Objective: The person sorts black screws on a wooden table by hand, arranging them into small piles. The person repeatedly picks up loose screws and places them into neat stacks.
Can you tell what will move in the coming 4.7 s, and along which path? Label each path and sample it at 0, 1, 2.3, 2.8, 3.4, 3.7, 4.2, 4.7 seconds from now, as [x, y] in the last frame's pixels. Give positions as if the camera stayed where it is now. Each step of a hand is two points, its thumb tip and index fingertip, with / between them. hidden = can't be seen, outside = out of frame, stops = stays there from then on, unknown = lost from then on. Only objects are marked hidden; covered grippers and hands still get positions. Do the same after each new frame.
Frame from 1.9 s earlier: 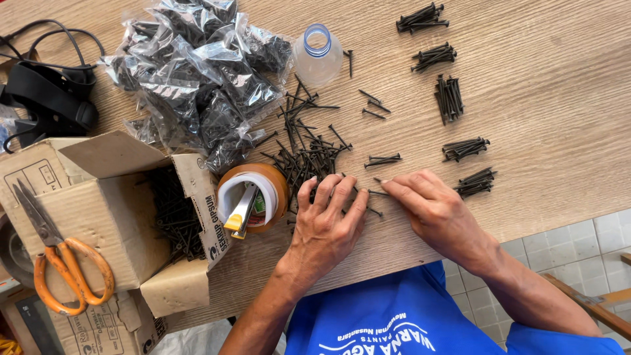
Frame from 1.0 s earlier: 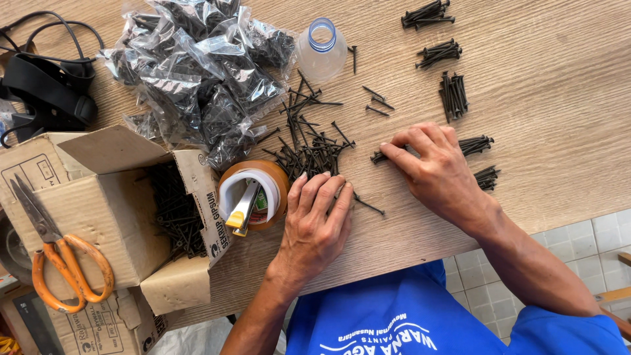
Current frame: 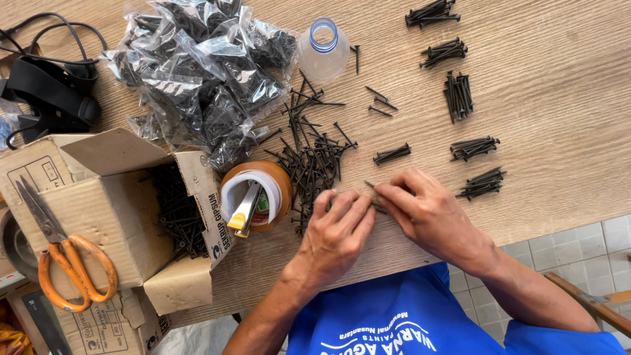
bundle of black screws: [392, 154] hidden [395, 153] [390, 185] [509, 215] [551, 119] [494, 1] outside
left hand: [370, 213]/[374, 212] [373, 219]/[376, 219] [390, 205]/[381, 177] [379, 201]/[384, 170] [474, 230]/[472, 223] [533, 156]/[507, 159] [476, 38]/[477, 24] [465, 41]/[478, 3]
right hand: [380, 197]/[374, 190] [375, 132]/[376, 139] [407, 183]/[398, 180] [407, 195]/[393, 188] [516, 229]/[518, 220] [545, 119]/[554, 116] [491, 7]/outside [500, 8]/outside

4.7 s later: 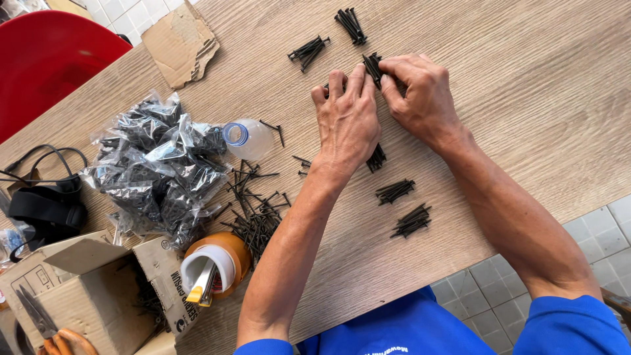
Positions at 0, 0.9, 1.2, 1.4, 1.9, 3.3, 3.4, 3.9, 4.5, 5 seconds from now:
bundle of black screws: hidden hidden hidden hidden hidden hidden hidden [324, 261] [337, 254] [336, 251]
left hand: [365, 105]/[367, 75] [264, 202]/[263, 183] [274, 250]/[278, 234] [277, 253]/[281, 240] [279, 256]/[280, 245] [300, 263]/[304, 269] [302, 271]/[305, 274] [302, 261]/[303, 261] [338, 263]/[326, 249] [328, 255]/[323, 251]
right hand: [382, 78]/[378, 66] [301, 171]/[298, 163] [287, 215]/[283, 206] [298, 214]/[293, 212] [312, 225]/[303, 228] [326, 232]/[316, 226] [327, 237]/[317, 235] [327, 261]/[312, 245] [289, 201]/[295, 198] [326, 230]/[332, 230]

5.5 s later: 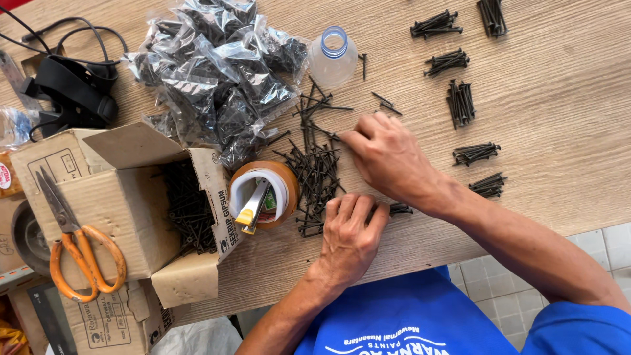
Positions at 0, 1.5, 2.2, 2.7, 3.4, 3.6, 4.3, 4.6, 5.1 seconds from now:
bundle of black screws: [398, 209] [392, 212] [391, 214] [391, 213] [393, 214] [394, 212] [396, 211] [393, 208] [438, 234]
left hand: [387, 212]/[384, 211] [369, 210]/[380, 214] [366, 211]/[376, 212] [368, 210]/[378, 209] [370, 208]/[380, 209] [372, 207]/[381, 209] [378, 205]/[387, 201] [387, 206]/[389, 193] [434, 237]/[436, 230]
right hand: [353, 148]/[344, 138] [371, 166]/[369, 156] [342, 133]/[354, 126] [350, 126]/[359, 123] [389, 138]/[395, 139] [393, 151]/[394, 149] [390, 184]/[386, 175] [395, 217]/[389, 198] [455, 243]/[436, 230]

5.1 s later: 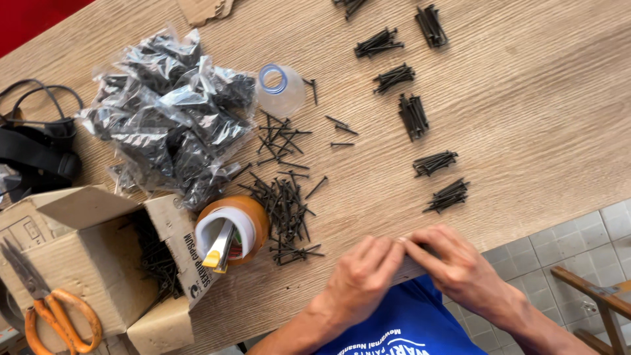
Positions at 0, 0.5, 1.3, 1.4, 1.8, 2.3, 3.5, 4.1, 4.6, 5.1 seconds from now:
bundle of black screws: [406, 247] [565, 159] [458, 93] [456, 93] [457, 88] [444, 80] stops
bundle of black screws: hidden hidden hidden hidden hidden hidden [348, 215] [346, 224] [342, 227] [342, 227]
left hand: [398, 253]/[401, 245] [535, 148]/[534, 147] [448, 75]/[450, 73] [442, 82]/[449, 73] [439, 80]/[448, 65] [291, 180]/[294, 160] [322, 214]/[316, 205] [314, 202]/[319, 193] [296, 229]/[303, 216] [312, 213]/[300, 202]
right hand: [425, 253]/[405, 242] [551, 169]/[544, 160] [440, 98]/[454, 96] [439, 97]/[452, 90] [439, 92]/[454, 74] [327, 184]/[318, 177] [365, 213]/[361, 206] [348, 207]/[344, 202] [318, 188]/[315, 183] [323, 189]/[323, 191]

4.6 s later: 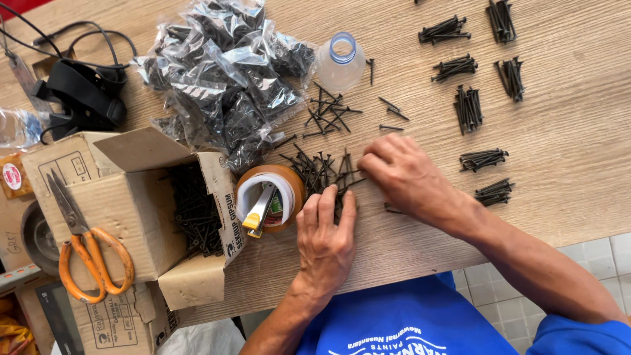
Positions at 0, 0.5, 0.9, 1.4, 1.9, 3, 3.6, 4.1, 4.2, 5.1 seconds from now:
bundle of black screws: [392, 208] [392, 208] [392, 208] [394, 209] [406, 214] [394, 222] stops
left hand: [342, 205]/[350, 194] [360, 192]/[348, 180] [340, 189]/[346, 184] [341, 190]/[351, 187] [391, 218]/[400, 210] [389, 224]/[390, 218] [381, 201]/[385, 203] stops
right hand: [366, 170]/[363, 164] [373, 170]/[374, 172] [387, 172]/[384, 172] [404, 213]/[397, 206] [369, 171]/[364, 159] [413, 187]/[385, 193] [351, 174]/[351, 173] [375, 159]/[373, 157] [364, 156]/[366, 156] [344, 159]/[346, 157]

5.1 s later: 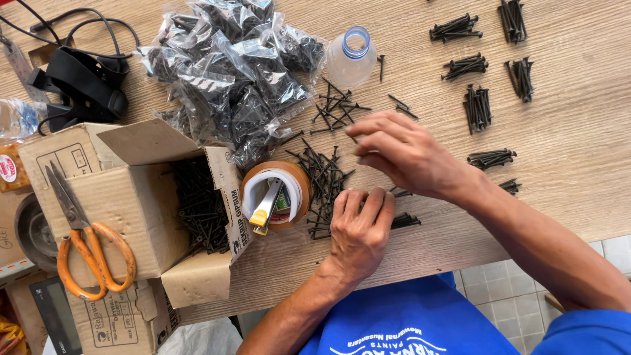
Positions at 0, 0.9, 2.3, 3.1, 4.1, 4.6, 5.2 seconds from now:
bundle of black screws: [404, 221] [409, 221] [585, 228] [546, 130] [542, 133] stops
pile of loose black screws: [324, 181] [324, 181] [324, 181] [324, 181] [327, 179] [346, 172] [345, 170]
left hand: [385, 199]/[391, 198] [392, 199]/[397, 196] [551, 237]/[554, 225] [532, 163]/[545, 137] [343, 220]/[344, 205] [363, 206]/[369, 196] [374, 210]/[386, 195]
right hand: [354, 156]/[356, 154] [386, 172]/[372, 168] [555, 238]/[551, 220] [520, 145]/[541, 131] [354, 197]/[343, 183] [412, 197]/[404, 187] [408, 207]/[405, 189]

